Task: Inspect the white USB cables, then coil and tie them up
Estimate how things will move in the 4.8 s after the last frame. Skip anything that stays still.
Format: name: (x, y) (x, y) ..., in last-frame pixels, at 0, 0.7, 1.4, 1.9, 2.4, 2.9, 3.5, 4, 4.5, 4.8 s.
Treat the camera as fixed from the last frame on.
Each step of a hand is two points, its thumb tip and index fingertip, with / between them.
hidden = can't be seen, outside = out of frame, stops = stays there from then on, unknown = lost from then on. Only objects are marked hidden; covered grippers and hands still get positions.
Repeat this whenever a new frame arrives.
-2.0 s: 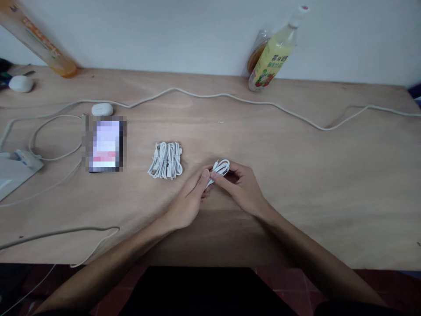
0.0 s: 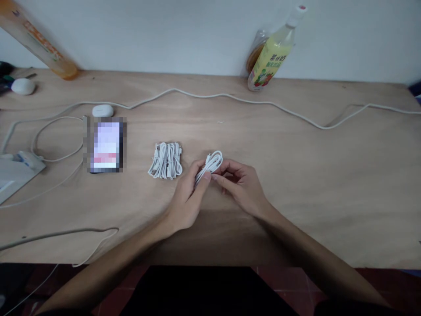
coiled white USB cable: (210, 166) (211, 164) (210, 164) (211, 165) (211, 164) (211, 164) (213, 164) (223, 166) (216, 176) (216, 171)
right hand: (209, 176)/(213, 178) (215, 175)/(211, 176) (215, 174)/(211, 175) (214, 174)/(209, 175) (217, 172)/(211, 174) (216, 173)/(211, 181) (212, 170)/(216, 180) (222, 168)/(227, 181) (222, 182)/(217, 183) (222, 179)/(216, 183)

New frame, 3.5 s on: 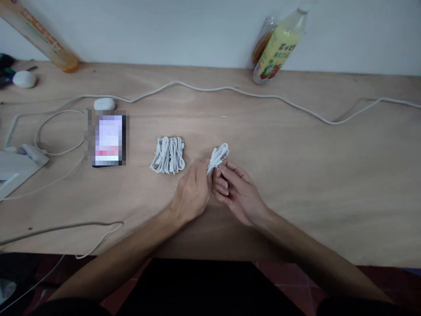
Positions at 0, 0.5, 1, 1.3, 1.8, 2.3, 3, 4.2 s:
coiled white USB cable: (216, 159) (226, 161) (220, 171) (220, 166) (217, 168) (221, 167) (219, 173) (225, 166)
left hand: (208, 172)/(214, 163) (218, 174)/(224, 154) (217, 163)/(230, 175) (227, 173)/(234, 165) (225, 168)/(231, 165) (223, 169)/(236, 163) (226, 167)/(222, 184) (216, 176)/(229, 165)
right hand: (216, 165)/(219, 175) (226, 162)/(231, 176) (226, 177)/(220, 178) (225, 174)/(219, 178) (226, 174)/(218, 178) (230, 172)/(220, 179) (229, 174)/(222, 181) (219, 165)/(226, 177)

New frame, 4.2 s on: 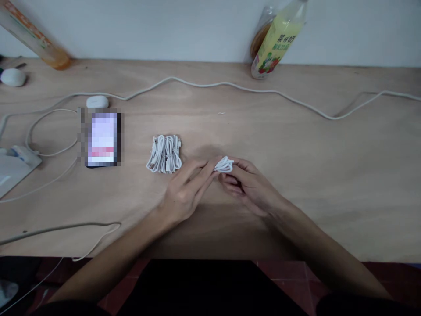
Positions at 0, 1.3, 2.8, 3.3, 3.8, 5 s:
coiled white USB cable: (223, 165) (213, 162) (214, 163) (216, 161) (223, 163) (216, 166)
left hand: (214, 175)/(226, 163) (214, 167)/(220, 171) (215, 168)/(224, 167) (214, 170)/(223, 164) (213, 176)/(224, 164) (223, 168)/(232, 171)

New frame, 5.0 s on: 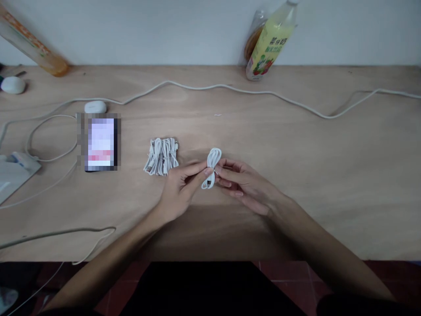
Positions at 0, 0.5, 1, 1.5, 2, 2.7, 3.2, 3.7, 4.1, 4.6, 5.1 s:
coiled white USB cable: (211, 168) (210, 166) (210, 170) (208, 175) (203, 170) (205, 185) (206, 173) (204, 178) (204, 175) (201, 172) (222, 163)
left hand: (219, 170)/(227, 172) (218, 167)/(224, 169) (218, 165)/(221, 178) (213, 165)/(221, 173) (208, 160)/(204, 152) (205, 157)/(206, 170) (210, 160)/(209, 161) (208, 162)/(208, 153) (208, 161)/(203, 148) (201, 160)/(204, 151) (204, 167)/(210, 146)
right hand: (211, 168)/(220, 174) (211, 164)/(215, 169) (221, 156)/(222, 153) (219, 154)/(217, 162) (215, 159)/(219, 165) (202, 187)/(204, 185) (196, 185)/(212, 178) (204, 178)/(212, 176) (203, 176)/(202, 162) (204, 176)/(201, 162) (217, 166)/(223, 161)

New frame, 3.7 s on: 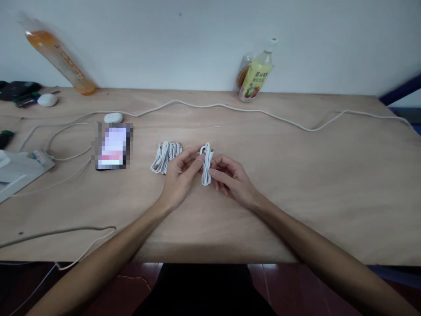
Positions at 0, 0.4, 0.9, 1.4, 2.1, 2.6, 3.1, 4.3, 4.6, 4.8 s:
coiled white USB cable: (207, 164) (207, 163) (205, 161) (222, 157) (245, 153) stops
coiled white USB cable: (178, 150) (178, 150) (178, 150) (178, 150) (178, 150) (178, 150) (177, 157) (214, 161) (211, 157) (209, 157)
left hand: (210, 155)/(210, 151) (210, 154)/(206, 148) (203, 156)/(207, 150) (206, 166)/(211, 147) (210, 172)/(219, 159) (210, 173)/(220, 162) (174, 151)/(170, 152) (202, 161)/(206, 150) (187, 157)/(190, 155) (186, 155)/(191, 156)
right hand: (206, 169)/(213, 173) (206, 169)/(204, 161) (206, 170)/(203, 162) (217, 163)/(223, 162) (242, 152)/(250, 156) (243, 155)/(246, 154) (244, 147)/(253, 145) (212, 156)/(207, 152) (209, 161)/(208, 146) (206, 164)/(208, 149)

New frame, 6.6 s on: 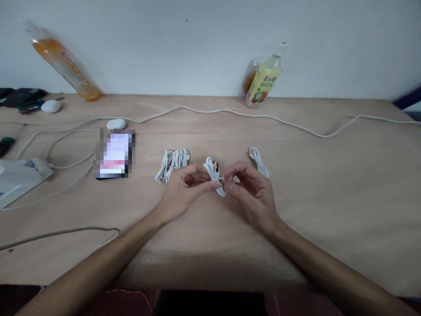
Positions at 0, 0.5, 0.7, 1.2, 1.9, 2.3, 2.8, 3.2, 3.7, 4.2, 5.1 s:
coiled white USB cable: (214, 176) (212, 175) (212, 173) (212, 170) (206, 175) (202, 179) (202, 187) (199, 195) (189, 187) stops
white twist tie: (222, 180) (220, 181) (221, 178) (221, 174) (208, 196) (210, 199) (213, 190) (203, 217) (221, 188) (222, 179) (221, 178)
left hand: (224, 185)/(217, 182) (221, 176)/(212, 182) (220, 174)/(214, 179) (219, 175)/(215, 168) (223, 177)/(205, 172) (218, 170)/(202, 170) (217, 175)/(209, 171) (214, 176)/(197, 181) (216, 169)/(211, 176) (219, 181)/(223, 185) (221, 178)/(222, 185)
right hand: (222, 180)/(225, 180) (223, 182)/(219, 187) (223, 179)/(220, 183) (223, 174)/(225, 177) (214, 195)/(209, 203) (214, 200)/(208, 206) (214, 190)/(219, 194) (205, 217)/(212, 221) (224, 182)/(233, 188) (222, 177)/(227, 178) (223, 175)/(221, 179)

